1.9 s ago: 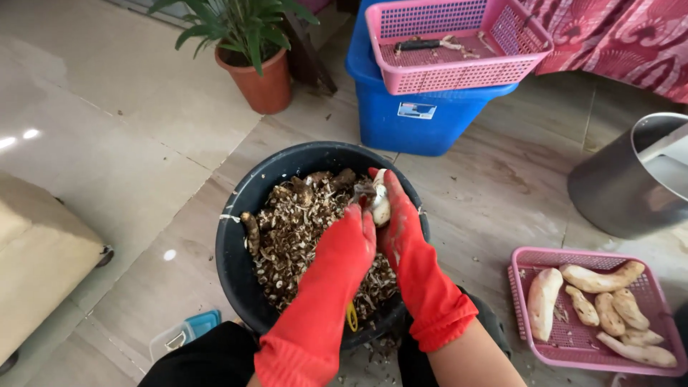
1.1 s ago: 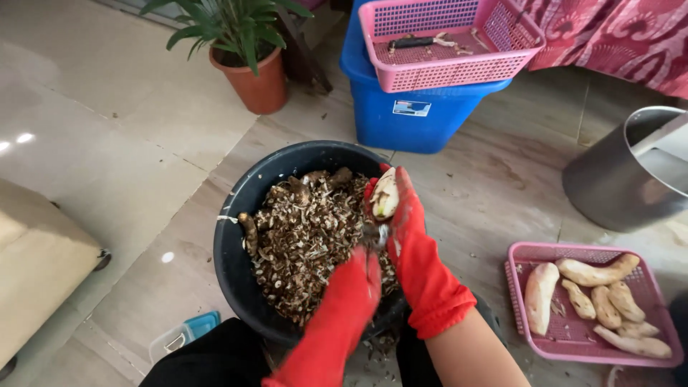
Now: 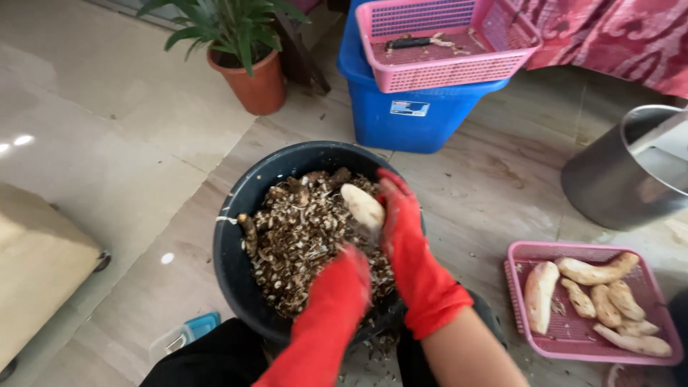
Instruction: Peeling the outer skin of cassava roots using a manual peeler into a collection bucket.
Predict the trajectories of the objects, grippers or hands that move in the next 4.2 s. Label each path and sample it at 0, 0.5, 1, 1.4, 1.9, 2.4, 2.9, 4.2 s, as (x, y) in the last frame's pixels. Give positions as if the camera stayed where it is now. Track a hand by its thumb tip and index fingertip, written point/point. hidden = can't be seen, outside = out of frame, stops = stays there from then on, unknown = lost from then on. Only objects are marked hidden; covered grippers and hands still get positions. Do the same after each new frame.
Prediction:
short peeled cassava root: (363, 205) (329, 252) (294, 301) (297, 305) (305, 235) (330, 208) (320, 218) (313, 224)
silver metal peeler: (360, 238) (312, 203) (304, 210) (298, 215) (291, 220) (279, 174) (314, 209) (315, 232)
left hand: (366, 255)/(357, 267) (314, 217)/(312, 231) (305, 251)/(296, 252) (315, 302)/(300, 294) (317, 247)/(304, 239) (267, 200)/(280, 201) (301, 196)/(280, 216) (309, 202)/(290, 215)
right hand: (382, 181)/(383, 171) (362, 179)/(384, 176) (343, 215)/(344, 199) (338, 217)/(334, 195) (348, 202)/(350, 195) (350, 212)/(327, 183) (317, 256)/(322, 201) (321, 256)/(308, 216)

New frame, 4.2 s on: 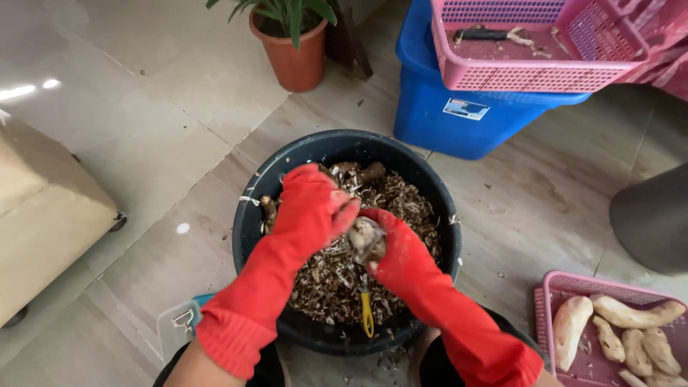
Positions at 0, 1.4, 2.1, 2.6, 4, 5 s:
short peeled cassava root: (367, 236) (373, 240) (377, 227) (397, 216) (395, 218) (389, 239)
silver metal peeler: (361, 243) (351, 228) (336, 222) (324, 264) (325, 308) (325, 308)
yellow-handled knife: (365, 304) (365, 304) (365, 304) (365, 304) (348, 230) (356, 229)
left hand: (360, 209)/(336, 219) (343, 197)/(319, 217) (324, 204)/(308, 211) (343, 278)/(324, 259) (349, 258)/(350, 239) (376, 248)/(346, 227)
right hand: (364, 270)/(354, 222) (370, 261)/(364, 213) (366, 252)/(389, 180) (411, 192)/(404, 186) (372, 241)/(382, 194) (356, 262)/(371, 236)

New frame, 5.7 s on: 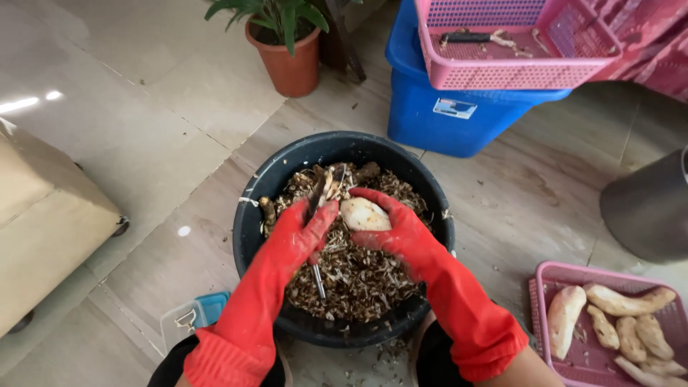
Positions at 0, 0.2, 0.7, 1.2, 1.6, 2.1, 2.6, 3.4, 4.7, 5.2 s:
short peeled cassava root: (365, 215) (366, 217) (370, 222) (368, 214) (363, 217) (370, 230) (374, 217) (374, 213) stops
yellow-handled knife: (320, 197) (328, 187) (346, 199) (353, 210) (333, 182) (360, 199) (370, 233) (355, 189) (347, 184) (357, 204)
left hand: (338, 202)/(330, 223) (329, 200)/(326, 209) (368, 221)/(339, 206) (357, 211)/(368, 228) (327, 190)/(326, 205) (351, 214)/(340, 212) (384, 249)/(354, 231) (348, 201)/(337, 209) (342, 195)/(338, 215) (376, 219)/(368, 224)
right hand: (343, 241)/(350, 192) (373, 190)/(358, 180) (377, 204)/(368, 198) (378, 191)/(361, 197) (368, 189)/(352, 192) (376, 191)/(356, 182) (386, 187)/(368, 180) (347, 203)/(365, 185) (383, 188)/(357, 196) (385, 182)/(367, 183)

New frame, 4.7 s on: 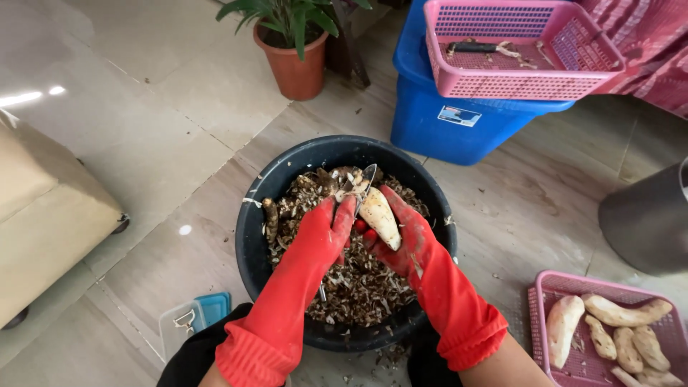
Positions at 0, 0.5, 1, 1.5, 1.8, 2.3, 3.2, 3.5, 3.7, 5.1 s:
short peeled cassava root: (380, 218) (387, 217) (409, 209) (611, 343) hidden hidden hidden hidden hidden outside
yellow-handled knife: (357, 190) (366, 210) (397, 236) (344, 231) (309, 231) (293, 237) (300, 232) (300, 207) (305, 206) (372, 206)
knobbly brown cassava root: hidden hidden hidden hidden hidden hidden (332, 309) (347, 273) (347, 237) (387, 227)
left hand: (353, 200)/(346, 221) (385, 225)/(375, 230) (406, 245)/(387, 263) (343, 251)/(337, 224) (308, 243)/(301, 223) (296, 241)/(277, 241) (296, 241)/(284, 235) (295, 224)/(287, 205) (293, 222)/(289, 202) (377, 226)/(368, 181)
right hand: (390, 195)/(364, 202) (393, 189)/(374, 190) (413, 189)/(397, 181) (610, 311)/(572, 290) (584, 267)/(569, 278) (355, 269)/(358, 262) (350, 317)/(339, 289) (360, 282)/(353, 259) (353, 264)/(351, 230) (370, 238)/(381, 207)

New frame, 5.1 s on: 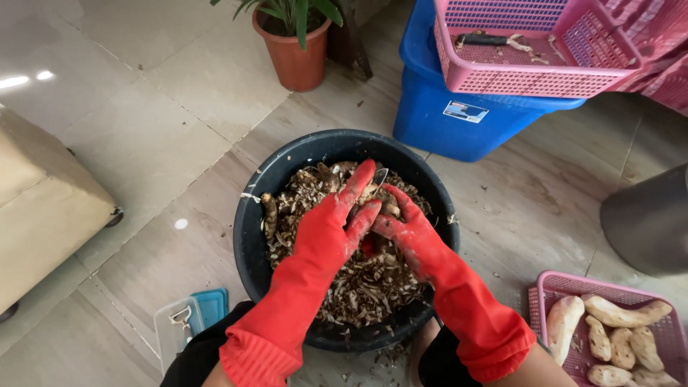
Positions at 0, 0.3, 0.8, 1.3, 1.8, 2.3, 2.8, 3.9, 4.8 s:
yellow-handled knife: (371, 187) (339, 178) (360, 177) (371, 182) (368, 178) (369, 184) (354, 175) (364, 193) (374, 215)
knobbly brown cassava root: (385, 210) (378, 213) (380, 227) (372, 230) (371, 226) (382, 225) (396, 218) (396, 226) (406, 213)
left hand: (375, 207)/(368, 162) (332, 182)/(333, 148) (364, 201)/(356, 152) (384, 192)/(357, 174) (362, 162)/(369, 201) (365, 203)/(368, 165) (359, 198)/(349, 146) (359, 214)/(368, 169) (358, 245)/(358, 222)
right hand: (369, 219)/(379, 191) (387, 182)/(372, 189) (392, 193)/(372, 192) (361, 183)/(367, 186) (392, 187)/(383, 183) (372, 188)/(363, 181) (399, 211)/(383, 190) (399, 185)/(381, 215) (419, 184)/(390, 178)

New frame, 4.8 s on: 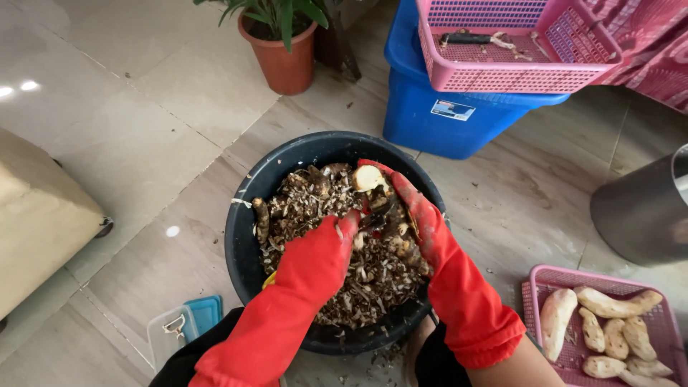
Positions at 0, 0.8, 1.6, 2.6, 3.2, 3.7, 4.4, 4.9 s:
yellow-handled knife: (362, 217) (355, 225) (358, 216) (354, 209) (356, 204) (344, 206) stops
knobbly brown cassava root: (391, 215) (385, 218) (385, 214) (375, 213) (374, 211) (381, 215) (387, 223) (384, 221)
left hand: (347, 247)/(347, 225) (338, 251)/(341, 221) (338, 246)/(341, 215) (362, 227)/(354, 210) (348, 227)/(339, 202) (336, 225)/(327, 213) (335, 203)/(329, 207) (348, 227)/(329, 217)
right hand: (403, 185)/(375, 181) (381, 176)/(356, 162) (388, 172)/(365, 157) (388, 177)/(370, 161) (387, 187)/(373, 168) (375, 185)/(364, 180) (374, 185)/(364, 177) (385, 188)/(374, 182)

